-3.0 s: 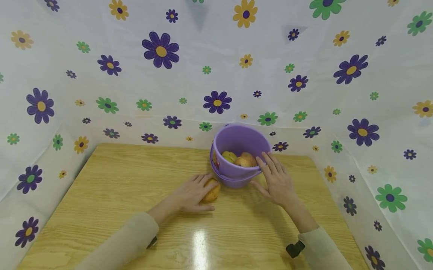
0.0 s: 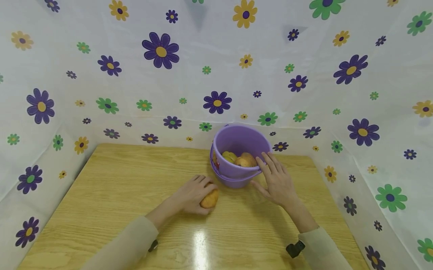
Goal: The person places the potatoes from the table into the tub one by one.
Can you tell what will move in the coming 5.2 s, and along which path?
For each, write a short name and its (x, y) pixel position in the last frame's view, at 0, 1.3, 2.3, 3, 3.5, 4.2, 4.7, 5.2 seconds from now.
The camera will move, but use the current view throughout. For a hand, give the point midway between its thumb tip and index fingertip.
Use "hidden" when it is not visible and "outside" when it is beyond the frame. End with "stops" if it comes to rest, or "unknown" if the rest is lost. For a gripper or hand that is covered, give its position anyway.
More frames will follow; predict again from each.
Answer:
yellow-brown potato: (209, 198) (214, 180) (223, 168) (228, 159) (232, 155) (234, 147) stops
left hand: (216, 196) (221, 179) (231, 167) (235, 159) (238, 154) (240, 147) stops

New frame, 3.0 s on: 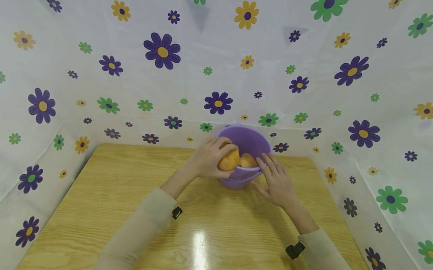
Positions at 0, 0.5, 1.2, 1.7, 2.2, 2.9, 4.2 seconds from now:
yellow-brown potato: (229, 160) (232, 155) (234, 148) (234, 147) (234, 147) (235, 145) (239, 148)
left hand: (236, 159) (239, 155) (241, 148) (240, 148) (240, 147) (240, 145) (233, 155)

